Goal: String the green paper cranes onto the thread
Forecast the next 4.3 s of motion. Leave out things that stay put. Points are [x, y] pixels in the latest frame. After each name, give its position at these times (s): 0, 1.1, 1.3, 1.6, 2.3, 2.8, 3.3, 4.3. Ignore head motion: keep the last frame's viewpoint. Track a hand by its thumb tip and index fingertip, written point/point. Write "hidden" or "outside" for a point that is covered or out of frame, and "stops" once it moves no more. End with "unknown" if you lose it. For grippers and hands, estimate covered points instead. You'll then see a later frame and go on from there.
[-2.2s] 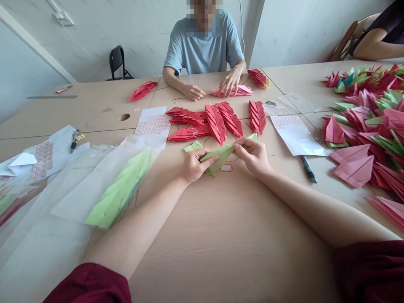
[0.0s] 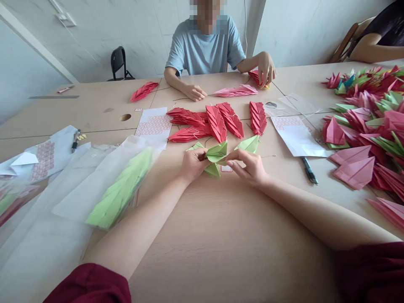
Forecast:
left hand: [217, 160]/[213, 161] [216, 165]/[219, 168] [220, 166]/[217, 170] [223, 168]/[220, 169] [222, 165]/[219, 167] [218, 160]/[217, 163] [221, 161]/[217, 162] [218, 155]/[209, 161]
right hand: [229, 163]/[226, 164] [227, 163]/[225, 162] [227, 161]/[226, 160] [227, 161]/[228, 162] [233, 154]/[232, 156] [229, 159]/[228, 158] [240, 147]/[236, 150] [235, 145]/[234, 148]

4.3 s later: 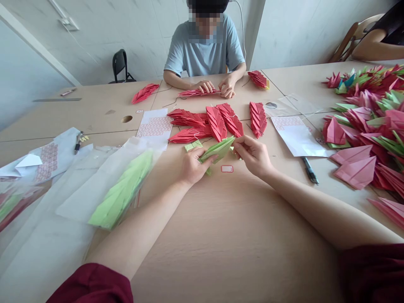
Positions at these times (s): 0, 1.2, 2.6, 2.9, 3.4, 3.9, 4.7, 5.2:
string of green paper cranes: [217, 151] [229, 138] [232, 149] [232, 149] [232, 149] [233, 150] [234, 150] [228, 152]
left hand: [218, 156]/[209, 161] [207, 153]/[210, 147] [214, 157]/[217, 158] [211, 157]/[213, 158] [213, 157]/[208, 159] [212, 153]/[206, 158] [215, 156]/[209, 161] [213, 156]/[207, 157]
right hand: [235, 145]/[234, 149] [246, 136]/[245, 137] [245, 140]/[251, 142] [246, 140]/[251, 142] [246, 141]/[252, 142] [250, 147]/[252, 143] [250, 150]/[252, 143] [239, 148]/[236, 142]

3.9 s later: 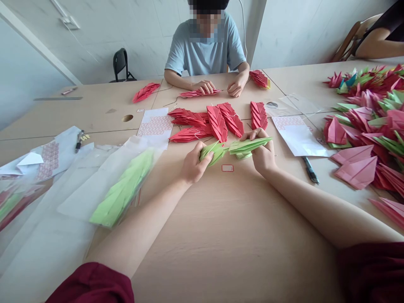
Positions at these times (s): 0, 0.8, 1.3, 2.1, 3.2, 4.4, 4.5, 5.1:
string of green paper cranes: [234, 149] [235, 150] [228, 151] [220, 147] [221, 152] [216, 151] [216, 151] [211, 151]
left hand: [213, 153]/[207, 157] [216, 156]/[209, 160] [214, 155]/[208, 156] [206, 147]/[200, 154] [220, 164]/[211, 148] [210, 163]/[213, 146] [214, 162]/[212, 147] [215, 158]/[206, 146]
right hand: [251, 147]/[253, 142] [251, 149]/[253, 142] [239, 147]/[236, 141] [232, 151]/[230, 142] [231, 156]/[228, 142] [232, 149]/[235, 155] [233, 147]/[234, 153] [247, 136]/[244, 142]

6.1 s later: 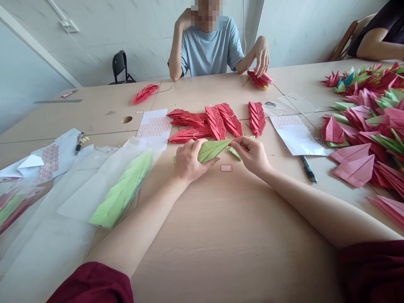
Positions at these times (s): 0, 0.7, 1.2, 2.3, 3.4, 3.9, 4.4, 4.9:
string of green paper cranes: [208, 151] [188, 157] [181, 160] stops
small stack of green paper cranes: [235, 152] [235, 152] [235, 154] [222, 150] [224, 151] [220, 156] [221, 160] [225, 158]
left hand: [220, 159]/[207, 142] [204, 158]/[203, 143] [218, 162]/[214, 146] [220, 159]/[216, 160] [217, 157]/[212, 160] [217, 158]/[218, 155] [217, 163]/[221, 163] [217, 161]/[221, 161]
right hand: [232, 144]/[230, 148] [241, 143]/[236, 138] [245, 160]/[228, 145] [243, 144]/[237, 144] [248, 134]/[246, 135] [227, 156]/[227, 157] [227, 163]/[224, 164] [228, 160]/[224, 161]

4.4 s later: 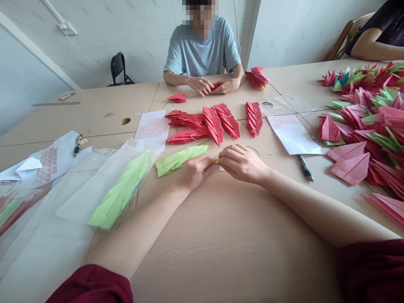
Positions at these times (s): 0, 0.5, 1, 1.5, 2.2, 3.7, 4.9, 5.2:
small stack of green paper cranes: [217, 161] [222, 158] [222, 153] [216, 160] [214, 157] [215, 154] [220, 155] [220, 153]
left hand: [214, 164]/[218, 163] [214, 162]/[218, 161] [213, 158]/[213, 158] [213, 163]/[216, 163] [212, 159]/[214, 158] [212, 157]/[215, 160] [214, 158]/[214, 156] [214, 156]/[216, 154]
right hand: [224, 163]/[221, 165] [225, 160]/[221, 161] [225, 158]/[224, 149] [222, 161]/[218, 159] [219, 159]/[217, 158] [222, 157]/[219, 157] [226, 154]/[225, 153] [227, 154]/[225, 154]

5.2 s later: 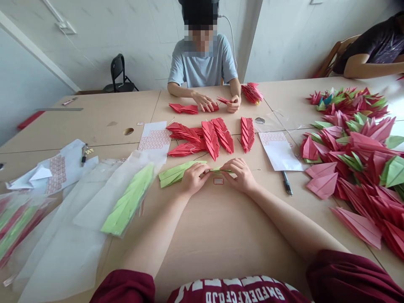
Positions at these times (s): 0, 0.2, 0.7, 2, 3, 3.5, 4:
small stack of green paper cranes: [217, 170] [217, 170] [217, 174] [219, 170] [219, 177] stops
left hand: [211, 172]/[213, 170] [210, 172]/[213, 170] [213, 177]/[218, 175] [212, 174]/[213, 171] [214, 173]/[215, 175] [217, 176]/[215, 178] [213, 172]/[210, 180]

